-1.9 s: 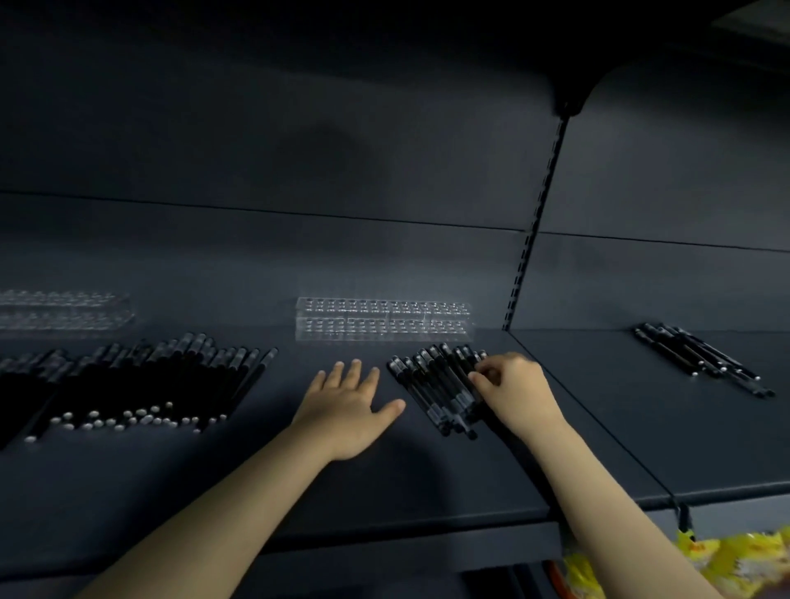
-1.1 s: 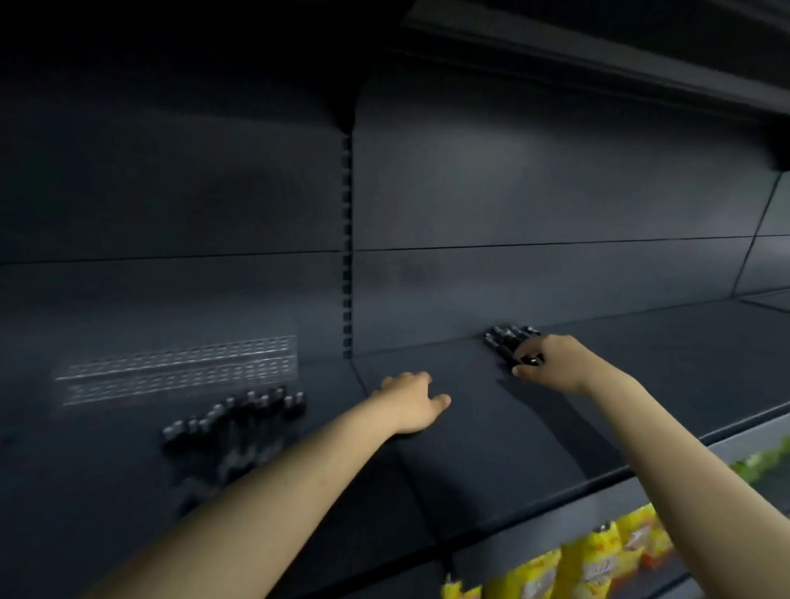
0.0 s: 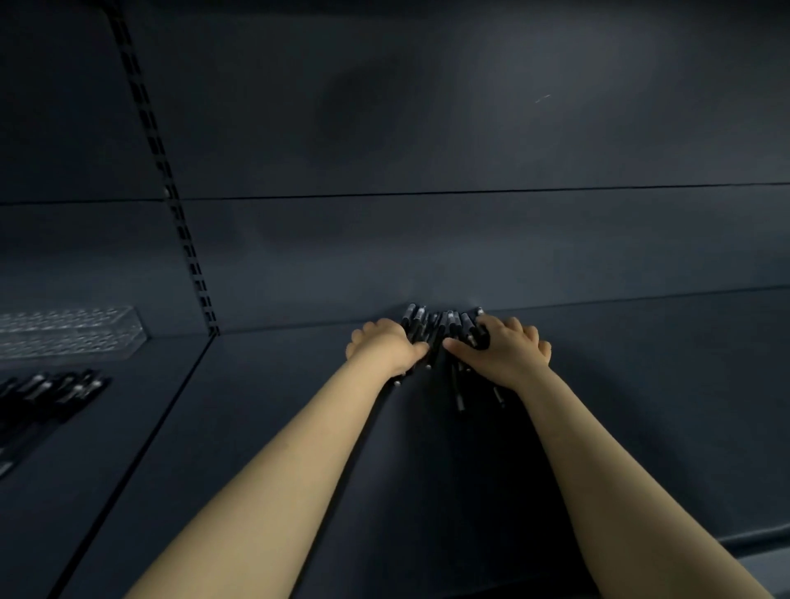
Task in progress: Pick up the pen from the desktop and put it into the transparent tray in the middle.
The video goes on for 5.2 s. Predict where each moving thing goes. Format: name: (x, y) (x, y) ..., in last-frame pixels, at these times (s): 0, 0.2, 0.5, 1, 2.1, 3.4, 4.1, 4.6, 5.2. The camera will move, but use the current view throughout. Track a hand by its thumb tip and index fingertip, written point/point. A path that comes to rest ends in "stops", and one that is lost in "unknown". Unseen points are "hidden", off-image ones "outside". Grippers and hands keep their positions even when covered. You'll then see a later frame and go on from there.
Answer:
bunch of black pens: (412, 333) (414, 332) (407, 327) (259, 343) outside outside outside outside outside
black pen with clear barrel: hidden hidden hidden (304, 311) (1, 415) hidden hidden hidden hidden
left hand: (427, 340)/(381, 328) (419, 345)/(394, 345) (404, 348)/(386, 345) (293, 341)/(287, 346) outside outside outside outside outside
right hand: (445, 338)/(478, 315) (448, 338)/(480, 317) (455, 330)/(481, 315) (329, 293)/(330, 305) outside/(3, 367) outside outside outside outside

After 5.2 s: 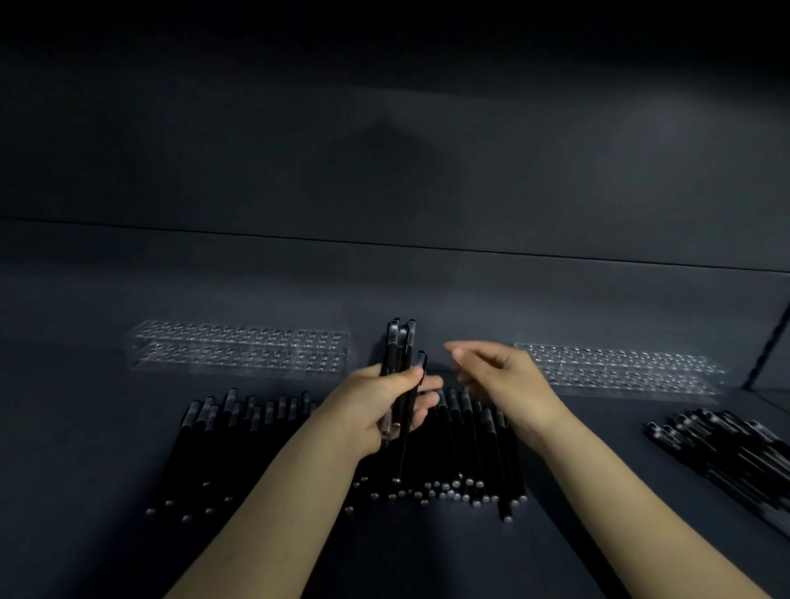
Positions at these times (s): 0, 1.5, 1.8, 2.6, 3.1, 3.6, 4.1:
bunch of black pens: (397, 377) (415, 378) (421, 372) (441, 386) (428, 398) (392, 365) (457, 356)
black capped pen: hidden (452, 374) (533, 445) (529, 448) (529, 448) hidden hidden
black capped pen: hidden hidden hidden (447, 361) (517, 355) hidden hidden
black pen with clear barrel: hidden hidden hidden hidden hidden (399, 359) (474, 367)
left hand: (427, 372)/(429, 376) (445, 375)/(450, 382) (442, 363)/(437, 388) (446, 377)/(459, 373) (433, 388)/(441, 398) (402, 358)/(409, 367) (475, 355)/(482, 366)
right hand: (455, 351)/(444, 346) (475, 335)/(466, 331) (506, 396)/(518, 404) (492, 334)/(485, 350) (533, 320)/(526, 317) (447, 357)/(443, 359) (504, 330)/(501, 329)

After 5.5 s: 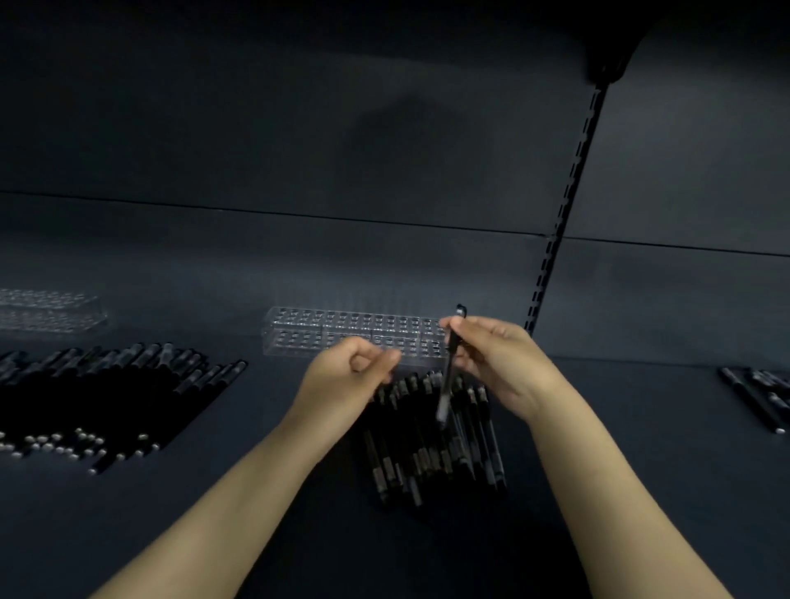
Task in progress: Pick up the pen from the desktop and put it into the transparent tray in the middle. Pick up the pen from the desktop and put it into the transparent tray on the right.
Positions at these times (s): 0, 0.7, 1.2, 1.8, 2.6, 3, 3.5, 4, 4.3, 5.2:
bunch of black pens: (760, 394) (760, 394) (760, 394) (760, 394) (775, 406) (765, 403) (748, 398) (689, 407) (540, 411) (154, 368)
black pen with clear barrel: (451, 366) (484, 419) hidden hidden hidden hidden hidden hidden hidden hidden
black capped pen: hidden hidden hidden hidden hidden hidden hidden hidden (597, 397) (254, 374)
left hand: (389, 353)/(381, 369) (390, 376)/(379, 368) (449, 392)/(438, 362) outside/(737, 407) outside/(763, 373) outside/(782, 410) outside/(776, 410) (748, 404)/(752, 414) (625, 402)/(623, 412) (158, 339)/(175, 346)
right hand: (452, 325)/(443, 334) (454, 381)/(463, 368) (550, 422)/(554, 393) outside outside outside outside (774, 358)/(743, 359) (624, 355)/(615, 349) (245, 313)/(254, 307)

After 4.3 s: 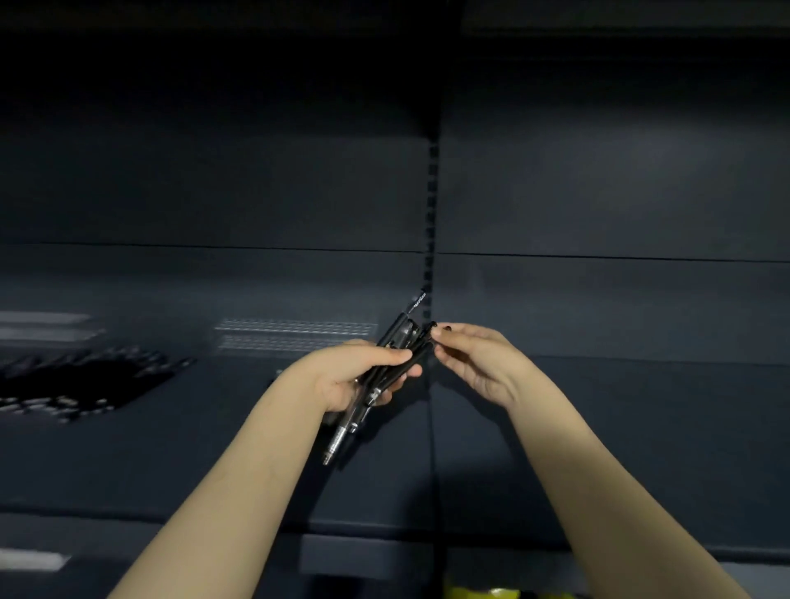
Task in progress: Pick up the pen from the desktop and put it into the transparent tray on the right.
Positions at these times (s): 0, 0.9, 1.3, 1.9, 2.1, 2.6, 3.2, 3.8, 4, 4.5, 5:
bunch of black pens: (377, 377) (90, 353) (35, 333) (46, 340) (46, 342) (41, 349) (63, 348) (180, 368) (193, 372) (149, 359) (138, 364)
black capped pen: (405, 361) (182, 358) (129, 345) (130, 372) hidden hidden hidden hidden hidden hidden hidden
black pen with clear barrel: hidden hidden (52, 323) (62, 331) (63, 332) (63, 335) (141, 325) (311, 379) (322, 391) hidden hidden
black pen with clear barrel: hidden hidden hidden hidden hidden hidden hidden hidden hidden (174, 353) (201, 342)
left hand: (413, 360)/(417, 369) (107, 328)/(120, 334) (53, 313)/(66, 320) (61, 321)/(78, 328) (61, 321)/(82, 330) (61, 326)/(78, 332) (80, 327)/(96, 331) (204, 345)/(213, 351) (217, 351)/(226, 356) (170, 339)/(182, 346) (167, 333)/(174, 344)
right hand: (432, 331)/(430, 328) (177, 314)/(184, 310) (132, 312)/(139, 310) (130, 339)/(144, 336) (132, 347)/(147, 343) (107, 309)/(111, 320) (140, 294)/(138, 298) (294, 351)/(307, 343) (305, 363)/(319, 354) (194, 322)/(191, 325) (217, 308)/(215, 309)

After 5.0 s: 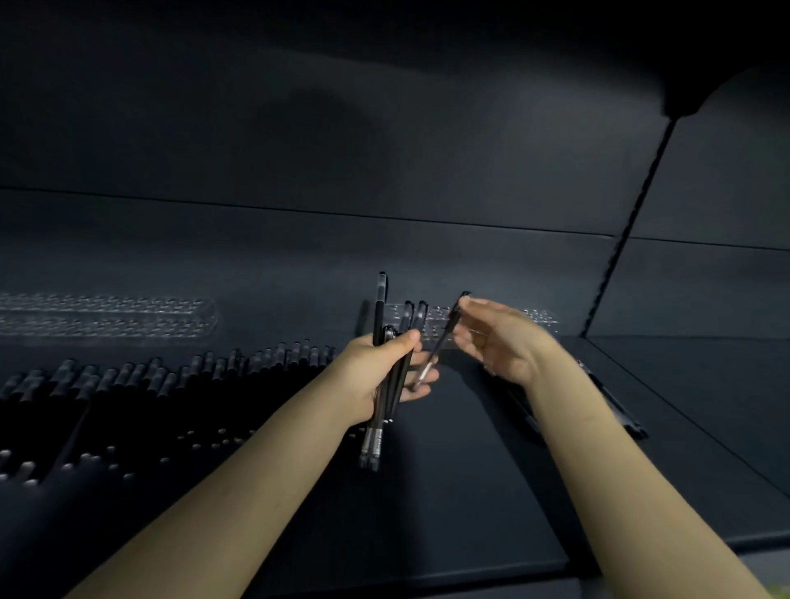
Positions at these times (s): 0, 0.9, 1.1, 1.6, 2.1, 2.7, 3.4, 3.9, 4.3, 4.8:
bunch of black pens: (386, 373) (461, 375) (437, 370) (208, 360) (144, 354) (141, 365) (142, 386) (143, 402) (148, 386) (153, 387)
black capped pen: hidden (482, 360) (459, 358) (314, 349) hidden hidden hidden hidden hidden hidden
black capped pen: hidden hidden hidden (227, 336) (169, 330) (261, 324) hidden hidden hidden hidden
black capped pen: hidden hidden hidden hidden (135, 310) (141, 314) (172, 320) (291, 301) (254, 371) hidden
left hand: (421, 334)/(427, 347) (491, 341)/(489, 352) (462, 334)/(469, 342) (243, 313)/(251, 328) (182, 316)/(186, 324) (185, 313)/(193, 329) (202, 334)/(205, 348) (202, 330)/(211, 352) (180, 311)/(182, 333) (207, 315)/(215, 338)
right hand: (456, 301)/(460, 302) (520, 321)/(519, 328) (462, 310)/(459, 315) (304, 292)/(308, 298) (233, 309)/(247, 342) (258, 289)/(256, 299) (226, 295)/(218, 308) (296, 278)/(297, 281) (238, 347)/(251, 342) (217, 301)/(208, 305)

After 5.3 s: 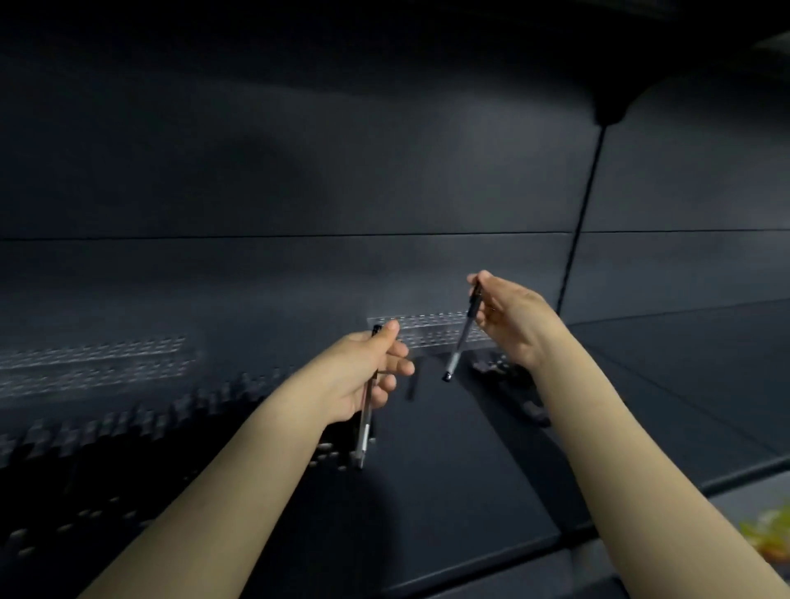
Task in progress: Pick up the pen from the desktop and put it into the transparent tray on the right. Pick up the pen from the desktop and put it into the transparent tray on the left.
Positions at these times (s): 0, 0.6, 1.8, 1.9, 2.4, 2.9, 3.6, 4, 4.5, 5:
bunch of black pens: (368, 398) (504, 388) hidden hidden hidden hidden hidden hidden hidden hidden
bunch of black pens: outside outside outside outside outside outside (30, 482) (25, 476) (17, 473) (12, 447)
black pen with clear barrel: (464, 331) (552, 361) hidden hidden hidden hidden hidden hidden hidden hidden
left hand: (403, 322)/(408, 351) (477, 328)/(492, 337) (516, 357)/(490, 342) (518, 356)/(492, 338) (345, 370)/(324, 348) (57, 424)/(19, 402) (98, 446)/(40, 431) (94, 447)/(12, 437) (70, 458)/(1, 434) (47, 456)/outside
right hand: (484, 277)/(472, 283) (523, 321)/(521, 327) (539, 348)/(537, 348) (539, 348)/(536, 347) (439, 349)/(432, 336) (150, 413)/(160, 395) (119, 440)/(129, 415) (122, 436)/(133, 415) (132, 426)/(143, 411) (120, 427)/(142, 416)

